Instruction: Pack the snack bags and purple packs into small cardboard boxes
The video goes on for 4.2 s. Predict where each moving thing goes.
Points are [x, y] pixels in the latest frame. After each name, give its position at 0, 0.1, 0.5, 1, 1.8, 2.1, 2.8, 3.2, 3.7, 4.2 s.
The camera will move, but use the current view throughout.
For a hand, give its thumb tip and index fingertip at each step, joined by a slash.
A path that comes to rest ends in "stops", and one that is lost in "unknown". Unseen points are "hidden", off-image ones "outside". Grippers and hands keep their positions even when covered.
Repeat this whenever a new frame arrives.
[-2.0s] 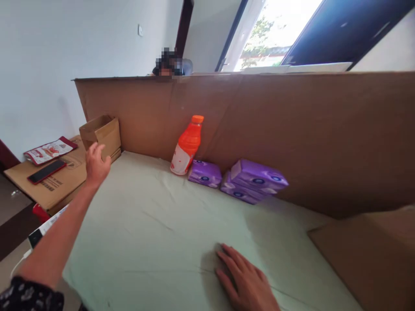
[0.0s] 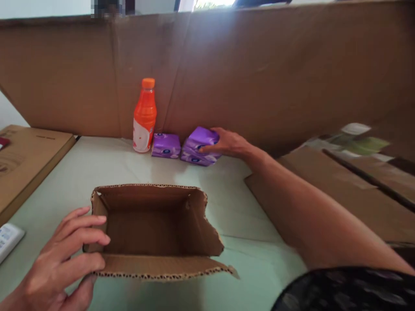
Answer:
small cardboard box: hidden [155, 235] [100, 246] [143, 244] [139, 238] [143, 238] [138, 232] [221, 259] outside outside
purple tissue pack: hidden hidden [153, 289] [139, 234] [139, 246] stops

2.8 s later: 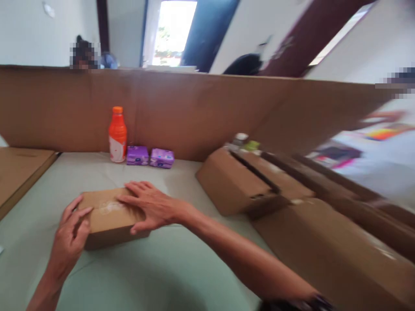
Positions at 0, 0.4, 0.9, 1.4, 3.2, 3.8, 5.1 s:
small cardboard box: [115, 218] [168, 223] [277, 252] [275, 239] [240, 211] [240, 211] [284, 243]
left hand: [83, 219]/[90, 210] [129, 224]/[131, 204] [151, 257]/[157, 249] [149, 269]/[156, 263] [130, 209]/[133, 204] [129, 204]/[130, 199] [272, 245]/[327, 239]
right hand: [129, 236]/[116, 198] [191, 263]/[183, 214] [301, 263]/[320, 244] [285, 252]/[289, 234] [163, 165]/[165, 157] [162, 164]/[166, 155] [388, 300]/[347, 265]

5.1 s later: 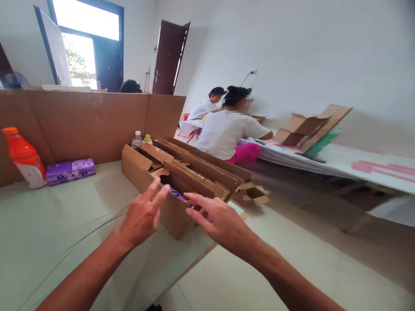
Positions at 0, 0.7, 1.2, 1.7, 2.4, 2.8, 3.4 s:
small cardboard box: [178, 203] [181, 208] [191, 204] [189, 196] stops
purple tissue pack: [176, 194] [166, 191] [139, 210] [91, 246] [77, 187] [75, 179] [70, 164]
left hand: [152, 208]/[166, 190] [170, 209]/[175, 210] [159, 208]/[158, 187] [75, 256]/[70, 222] [48, 212]/[51, 209] [58, 213]/[59, 208] [63, 209]/[60, 204]
right hand: [189, 209]/[180, 200] [172, 197]/[167, 192] unknown

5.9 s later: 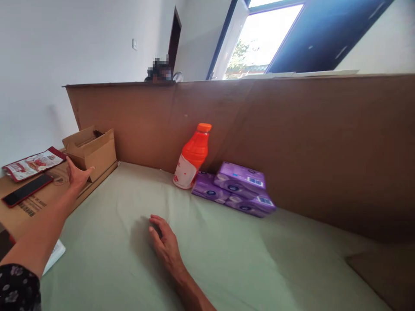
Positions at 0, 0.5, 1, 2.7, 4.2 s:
small cardboard box: [386, 276] [386, 276] outside hidden hidden
small cardboard box: [92, 151] [108, 149] [125, 146] stops
right hand: [152, 227]/[149, 221] [151, 216]/[150, 206] outside unknown

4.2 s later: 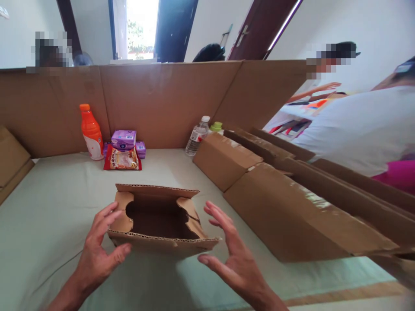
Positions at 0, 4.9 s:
left hand: [125, 239]/[120, 213] [113, 221]/[113, 206]

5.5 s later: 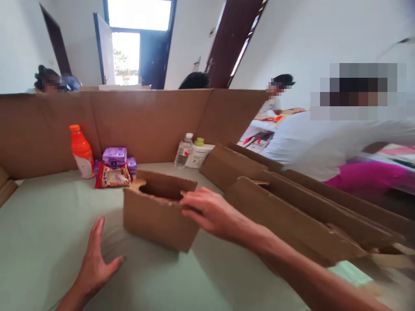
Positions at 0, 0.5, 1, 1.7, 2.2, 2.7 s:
small cardboard box: [161, 210] [157, 260] [139, 249] [13, 193] hidden hidden
small cardboard box: [285, 225] [285, 225] [285, 225] [285, 225] [285, 225] [277, 222]
red snack bag: hidden [140, 261] [149, 182] [114, 196] [116, 187] [116, 187]
left hand: [117, 252]/[101, 220] [118, 295]/[103, 222] [95, 298]/[82, 228] [19, 201]/outside unknown
right hand: [182, 211]/[180, 215] [160, 263]/[146, 245] [164, 181]/[167, 183] [131, 205]/[128, 202] [163, 216]/[157, 212] [255, 210]/[250, 208]

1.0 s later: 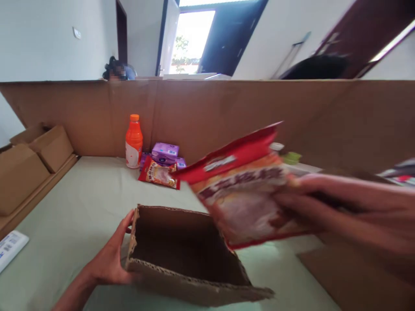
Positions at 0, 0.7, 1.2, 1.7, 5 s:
small cardboard box: [188, 255] [76, 161] hidden hidden [97, 152]
small cardboard box: [363, 276] [363, 276] [363, 276] outside hidden
red snack bag: [243, 190] [160, 189] [163, 180] stops
left hand: [142, 281]/[131, 209] [79, 169]/[51, 163] unknown
right hand: [268, 195]/[260, 197] [176, 203]/[171, 199] [219, 230]/[210, 223] outside/[410, 281] outside

